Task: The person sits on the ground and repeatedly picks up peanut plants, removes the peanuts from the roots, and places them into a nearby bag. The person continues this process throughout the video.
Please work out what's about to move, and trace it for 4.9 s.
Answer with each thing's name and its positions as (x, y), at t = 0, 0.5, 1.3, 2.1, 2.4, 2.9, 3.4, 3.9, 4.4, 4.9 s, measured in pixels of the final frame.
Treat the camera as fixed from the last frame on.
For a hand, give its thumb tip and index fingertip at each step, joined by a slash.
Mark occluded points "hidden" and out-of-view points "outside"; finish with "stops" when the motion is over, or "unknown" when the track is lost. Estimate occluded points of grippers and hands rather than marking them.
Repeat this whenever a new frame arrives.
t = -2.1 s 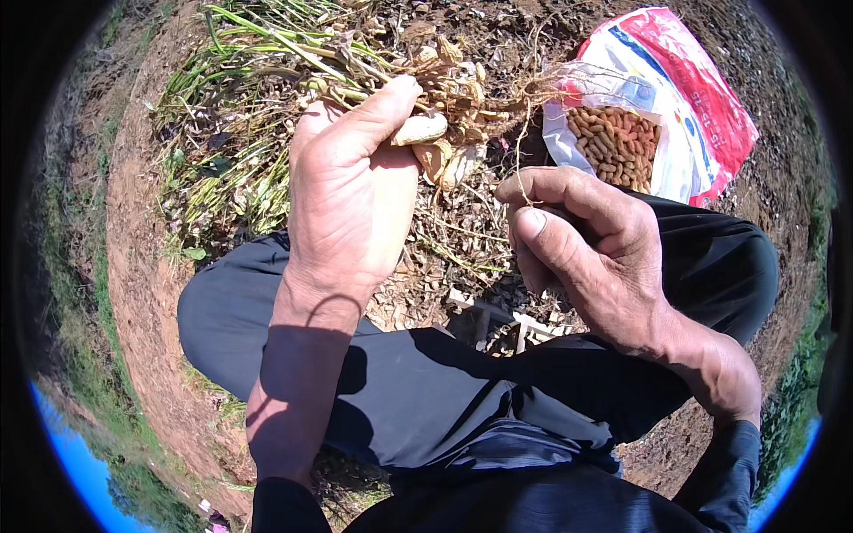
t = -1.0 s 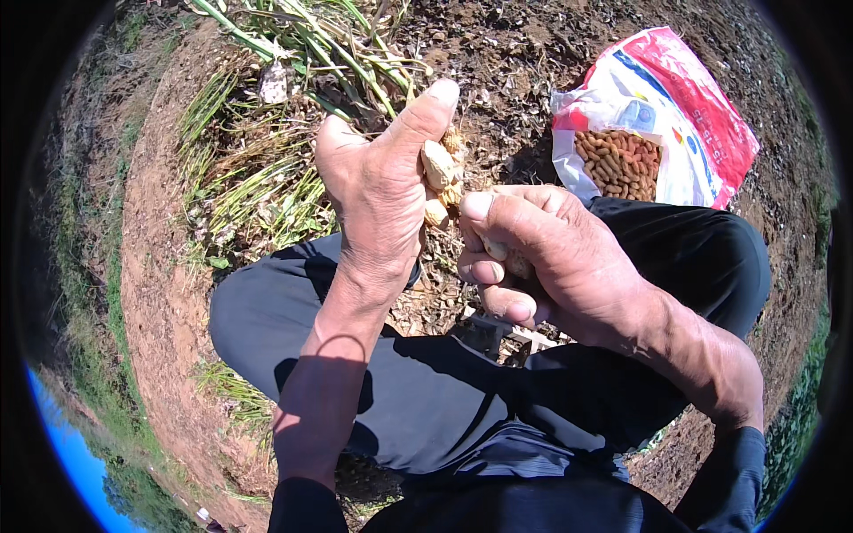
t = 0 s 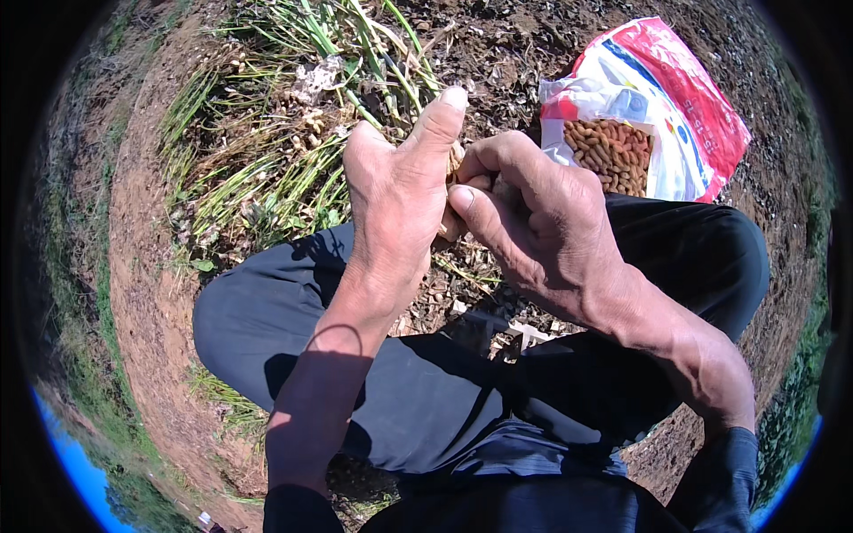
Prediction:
uprooted peanut plant: (397, 123) (344, 124) (373, 145) (396, 130) (342, 128) (387, 125) (398, 131) (407, 141) (426, 145) (408, 155)
handful of peanut pods: (507, 193) (575, 135) (482, 165) (478, 201) hidden hidden hidden (495, 172) (508, 182) (623, 86)
left hand: (449, 98)/(456, 152) (362, 98)/(399, 125) (422, 128)/(443, 133) (437, 121)/(435, 143) (364, 121)/(373, 135) (415, 127)/(431, 127) (460, 130)/(469, 137) (471, 126)/(441, 119) (484, 136)/(447, 127) (428, 157)/(443, 171)
right hand: (456, 205)/(479, 182) (572, 96)/(562, 128) (482, 172)/(490, 208) (485, 213)/(488, 218) (528, 208)/(520, 197) (537, 184)/(534, 157) (467, 244)/(486, 166) (500, 200)/(500, 157) (496, 195)/(504, 151) (598, 97)/(600, 110)

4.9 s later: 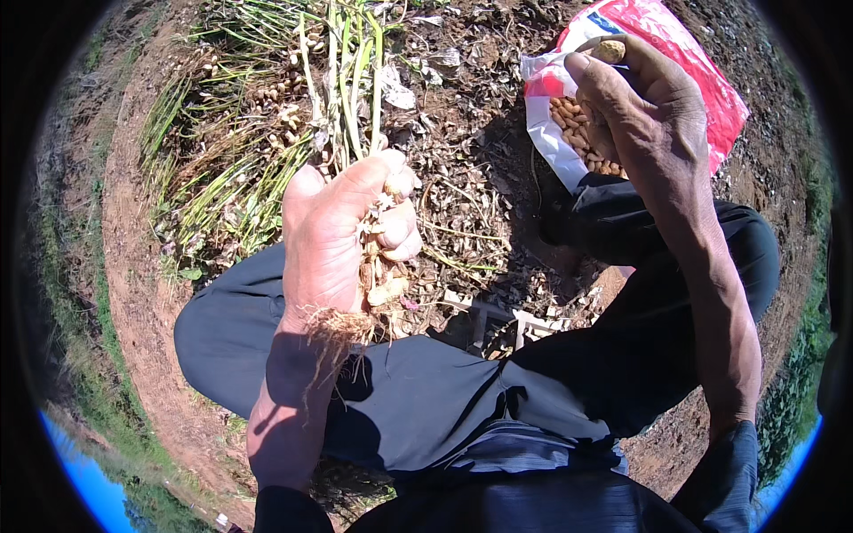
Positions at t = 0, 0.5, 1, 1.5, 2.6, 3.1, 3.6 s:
uprooted peanut plant: (357, 153) (337, 146) (85, 387) hidden hidden hidden hidden
uprooted peanut plant with curved green stems: hidden hidden hidden hidden (329, 144) (358, 137) (360, 153)
handful of peanut pods: (606, 53) (528, 210) hidden hidden hidden hidden hidden
left hand: (379, 154)/(399, 166) (297, 118)/(407, 66) (76, 393)/(73, 349) (220, 419)/(214, 408) (354, 133)/(335, 126) (384, 158)/(370, 132) (381, 174)/(386, 150)
right hand: (576, 67)/(581, 82) (522, 173)/(501, 173) (644, 130)/(639, 125) (553, 192)/(541, 180) (721, 125)/(704, 91) (734, 147)/(722, 112) (671, 130)/(668, 112)

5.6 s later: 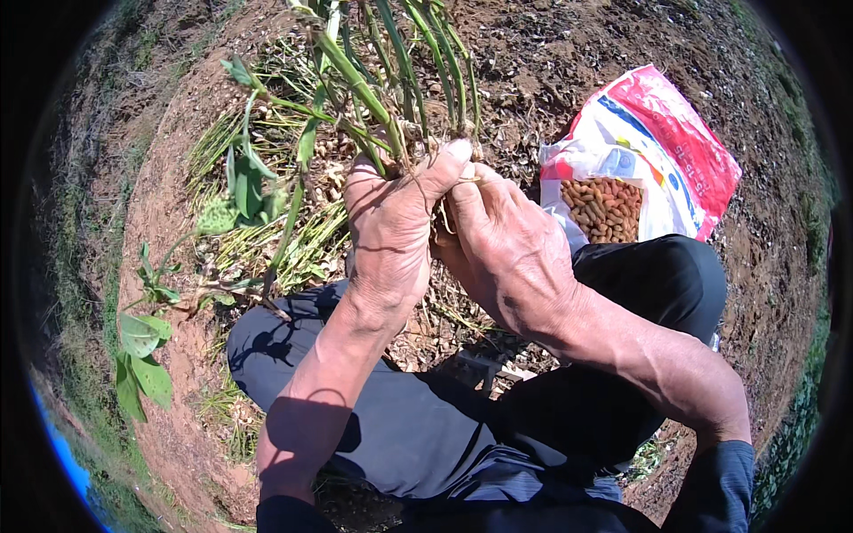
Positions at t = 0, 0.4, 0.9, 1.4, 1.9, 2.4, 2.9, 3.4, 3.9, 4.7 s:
uprooted peanut plant with curved green stems: (407, 140) (385, 145) (406, 135) (398, 124) (397, 133) (422, 153) (410, 157) (415, 154) (398, 151) (370, 159)
handful of peanut pods: hidden hidden hidden (460, 192) (462, 177) hidden hidden hidden hidden (497, 215)
left hand: (461, 150)/(454, 144) (359, 138)/(413, 129) (427, 140)/(452, 133) (379, 118)/(450, 118) (376, 119)/(437, 115) (403, 136)/(452, 126) (378, 131)/(447, 147) (383, 133)/(431, 143) (369, 129)/(422, 149) (346, 124)/(398, 161)
right hand: (455, 236)/(459, 177) (438, 230)/(446, 153) (460, 201)/(468, 171) (454, 213)/(454, 172) (469, 192)/(458, 172) (457, 187)/(443, 190) (463, 169)/(451, 191) (474, 164)/(472, 176) (466, 147)/(456, 168) (492, 182)/(481, 197)

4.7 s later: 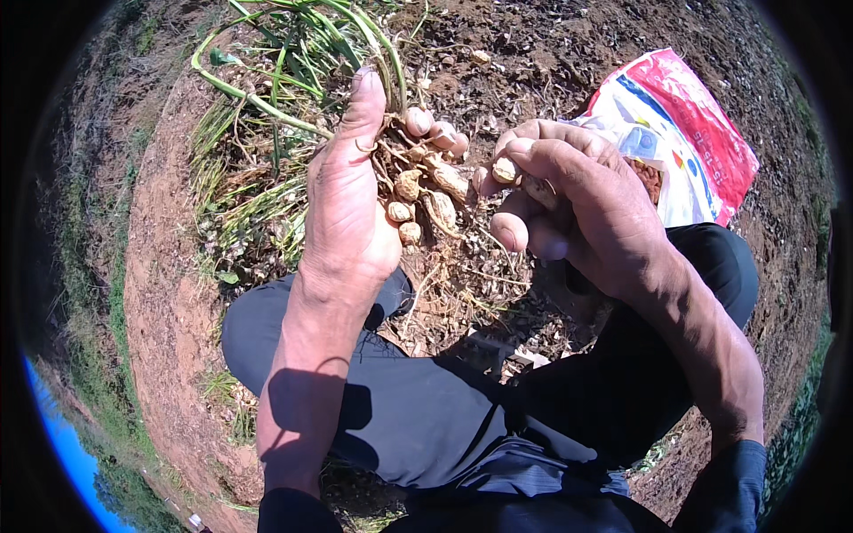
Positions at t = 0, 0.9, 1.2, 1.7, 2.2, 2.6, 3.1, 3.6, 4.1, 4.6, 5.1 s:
uprooted peanut plant with curved green stems: (380, 117) (377, 128) (387, 134) (417, 136) (406, 142) (388, 140) (409, 129) (414, 135) (367, 147) (423, 154) (453, 156)
handful of peanut pods: (522, 181) (501, 182) (494, 182) (505, 191) (515, 200) (528, 208) (519, 213) (500, 228) (572, 224) hidden hidden
left hand: (352, 79)/(411, 120) (359, 105)/(392, 126) (375, 103)/(420, 130) (453, 120)/(478, 151) (436, 131)/(458, 136) (379, 109)/(414, 131) (401, 102)/(436, 118) (410, 117)/(448, 146) (353, 109)/(391, 125) (407, 112)/(446, 140) (432, 121)/(495, 142)
right hand: (517, 144)/(504, 160) (470, 211)/(471, 232) (487, 191)/(455, 166) (489, 216)/(466, 184) (475, 207)/(486, 189) (489, 216)/(475, 208) (482, 226)/(473, 207) (479, 245)/(478, 218) (557, 234)/(555, 234) (652, 153)/(638, 151) (496, 251)/(511, 210)

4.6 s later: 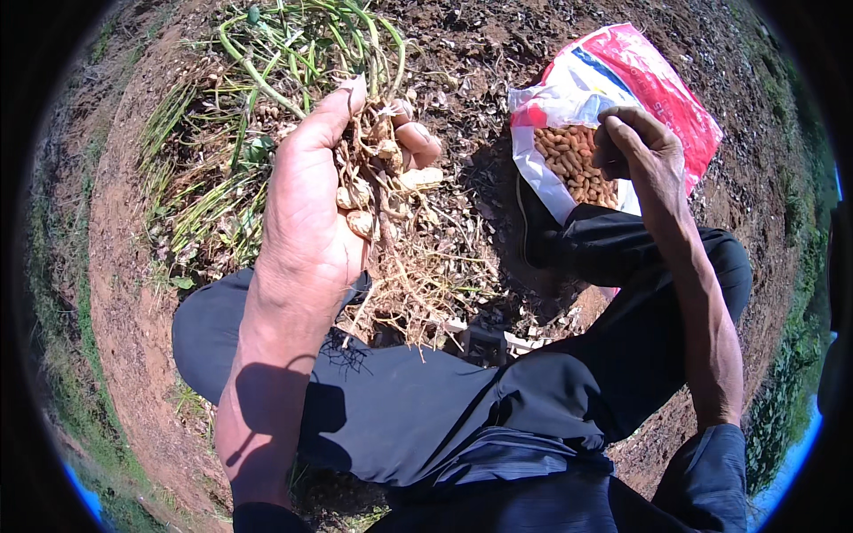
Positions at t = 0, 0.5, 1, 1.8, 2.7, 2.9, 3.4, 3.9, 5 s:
uprooted peanut plant with curved green stems: (363, 127) (396, 127) (333, 126) (334, 117) (360, 131) (375, 150) (321, 133) (328, 152) (341, 140)
handful of peanut pods: hidden hidden (405, 192) (391, 162) (429, 157) (428, 170) (427, 197) (455, 169) (460, 185)
left hand: (345, 84)/(387, 110) (373, 92)/(441, 109) (308, 90)/(342, 128) (307, 94)/(361, 126) (332, 119)/(394, 123) (345, 132)/(397, 116) (334, 94)/(384, 82) (267, 88)/(341, 136) (273, 79)/(380, 84)
right hand: (612, 120)/(597, 119) (446, 225)/(461, 180) (407, 214)/(433, 201) (417, 189)/(409, 164) (414, 170)/(424, 176) (450, 198)/(461, 185) (436, 168)/(426, 214) (433, 172)/(439, 186) (422, 204)/(437, 187)

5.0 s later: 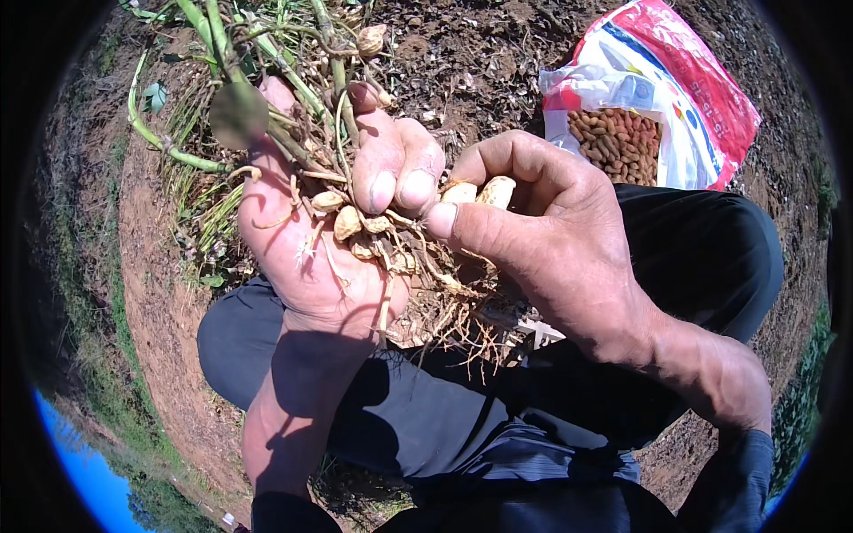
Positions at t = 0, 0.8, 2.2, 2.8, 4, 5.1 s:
uprooted peanut plant with curved green stems: (327, 160) (299, 159) (315, 175) (384, 148) (436, 164) (413, 152)
handful of peanut pods: (480, 195) (458, 214) hidden hidden hidden hidden
left hand: (241, 98)/(363, 87) (216, 103)/(325, 71) (269, 126)/(349, 132) (421, 114)/(448, 123) (490, 141)/(459, 123) (457, 127)/(437, 128)
right hand: (434, 220)/(453, 195) (418, 252)/(408, 203) (574, 180)/(571, 166) (513, 242)/(523, 183) (523, 174)/(515, 176) (490, 275)/(481, 249)

